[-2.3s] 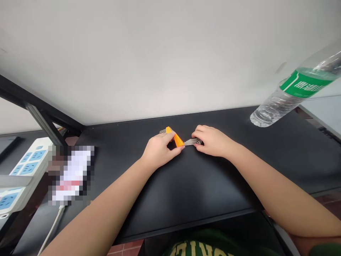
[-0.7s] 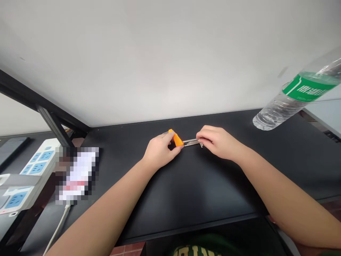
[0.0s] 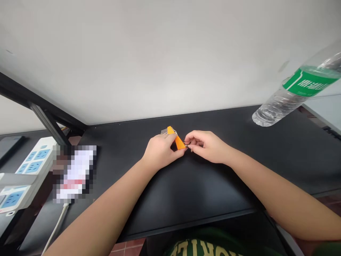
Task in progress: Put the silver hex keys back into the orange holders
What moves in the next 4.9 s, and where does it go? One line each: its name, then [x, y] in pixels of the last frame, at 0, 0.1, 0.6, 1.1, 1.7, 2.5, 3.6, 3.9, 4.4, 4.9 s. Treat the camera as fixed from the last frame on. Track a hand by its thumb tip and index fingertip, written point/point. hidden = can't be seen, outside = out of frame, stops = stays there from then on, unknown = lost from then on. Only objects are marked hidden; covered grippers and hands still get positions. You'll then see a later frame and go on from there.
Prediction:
silver hex key: [186, 146] [185, 146] [180, 142] [183, 145] stops
silver hex key: hidden hidden [191, 138] [187, 139] [185, 144] [183, 144] [184, 144] [184, 144] [185, 144] hidden
silver hex key: hidden hidden hidden hidden hidden [195, 142] [186, 144] [183, 142] [184, 142] hidden
silver hex key: hidden hidden hidden hidden hidden hidden hidden hidden [195, 137] [186, 140]
left hand: [183, 147]/[176, 145] [182, 146]/[176, 143] [176, 144]/[176, 138] [178, 146]/[177, 141] [180, 146]/[177, 144] [180, 145]/[178, 139] [182, 147]/[180, 144] [181, 146]/[178, 140] [181, 146]/[178, 139] [179, 145]/[177, 138]
right hand: [193, 145]/[187, 145] [196, 141]/[192, 143] [200, 141]/[198, 144] [196, 139]/[192, 144] [191, 146]/[184, 149] [204, 142]/[204, 144] [191, 144]/[189, 149] [201, 137]/[199, 139] [202, 138]/[203, 142] [196, 140]/[192, 145]

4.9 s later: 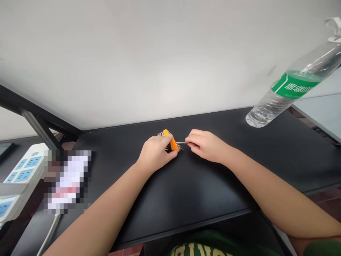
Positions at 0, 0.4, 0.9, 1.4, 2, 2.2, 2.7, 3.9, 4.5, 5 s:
silver hex key: [179, 149] [181, 151] [184, 153] stops
thin silver hex key: hidden hidden hidden [191, 140] [192, 142] [191, 145] [183, 141] [181, 143] [182, 146] hidden
left hand: [175, 148]/[173, 141] [177, 149]/[175, 146] [179, 151]/[178, 144] [178, 150]/[175, 142] [177, 150]/[175, 143] [178, 150]/[176, 142] [177, 150]/[175, 143] [178, 150]/[176, 145] [179, 151]/[181, 141] [179, 149]/[178, 141]
right hand: [191, 143]/[188, 148] [192, 147]/[188, 153] [190, 142]/[187, 148] [199, 139]/[198, 142] [196, 145]/[196, 145] [198, 147]/[198, 150] [193, 141]/[190, 146] [192, 144]/[187, 151] [185, 142]/[188, 144] [198, 137]/[197, 140]

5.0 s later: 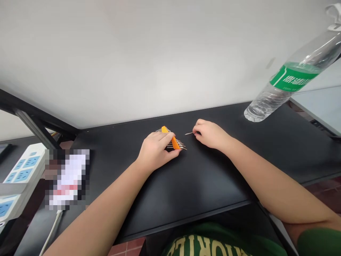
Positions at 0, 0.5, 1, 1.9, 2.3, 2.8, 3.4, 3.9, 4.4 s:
thin silver hex key: [189, 134] [192, 138] [182, 139] [181, 140] hidden hidden hidden hidden hidden
smallest silver hex key: [189, 133] [189, 133] [189, 133] [189, 133] [189, 133] [192, 136] [183, 137] [182, 138] [182, 140]
left hand: [177, 146]/[175, 138] [177, 146]/[176, 138] [177, 146]/[177, 138] [180, 149]/[182, 141] [179, 149]/[181, 138] [179, 149]/[181, 138] [179, 148]/[178, 139] [179, 148]/[178, 140] [182, 150]/[182, 141]
right hand: [196, 133]/[195, 136] [200, 139]/[200, 142] [190, 139]/[189, 144] [178, 146]/[183, 141] [195, 130]/[195, 131] [198, 141]/[198, 141] [191, 137]/[190, 142] [192, 138]/[190, 145] [182, 143]/[183, 143]

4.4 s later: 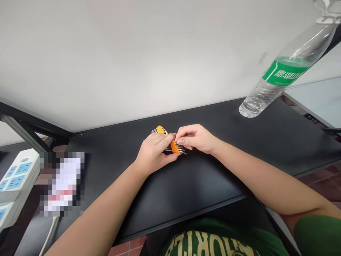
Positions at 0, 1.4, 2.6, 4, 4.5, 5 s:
silver hex key: [181, 153] [176, 137] hidden hidden hidden hidden
silver hex key: hidden hidden hidden [175, 138] [179, 131] hidden
left hand: [177, 149]/[178, 140] [167, 142]/[166, 137] [167, 142]/[164, 140] [171, 144]/[169, 140] stops
right hand: [176, 142]/[178, 142] [182, 141]/[177, 139] [185, 137]/[181, 136] [179, 142]/[178, 142] [189, 129]/[185, 130] [191, 138]/[184, 137]

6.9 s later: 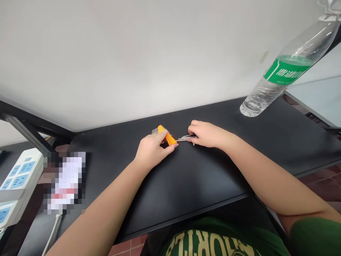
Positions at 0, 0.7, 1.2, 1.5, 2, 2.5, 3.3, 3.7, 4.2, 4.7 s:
thin silver hex key: hidden hidden [176, 138] [179, 134] [187, 131] hidden hidden hidden hidden hidden
thin silver hex key: hidden hidden hidden hidden hidden hidden [175, 137] [181, 131] hidden hidden
right hand: [190, 140]/[193, 138] [189, 140]/[187, 139] [180, 142]/[181, 146] [186, 137]/[188, 141] [193, 133]/[196, 132] [190, 142]/[189, 141] [178, 142]/[176, 139] [189, 133]/[188, 132] [189, 139]/[191, 138] [180, 139]/[177, 142]

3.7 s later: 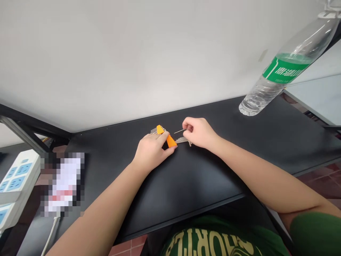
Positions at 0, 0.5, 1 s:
right hand: [188, 133]/[187, 131] [188, 139]/[190, 137] [178, 139]/[175, 142]

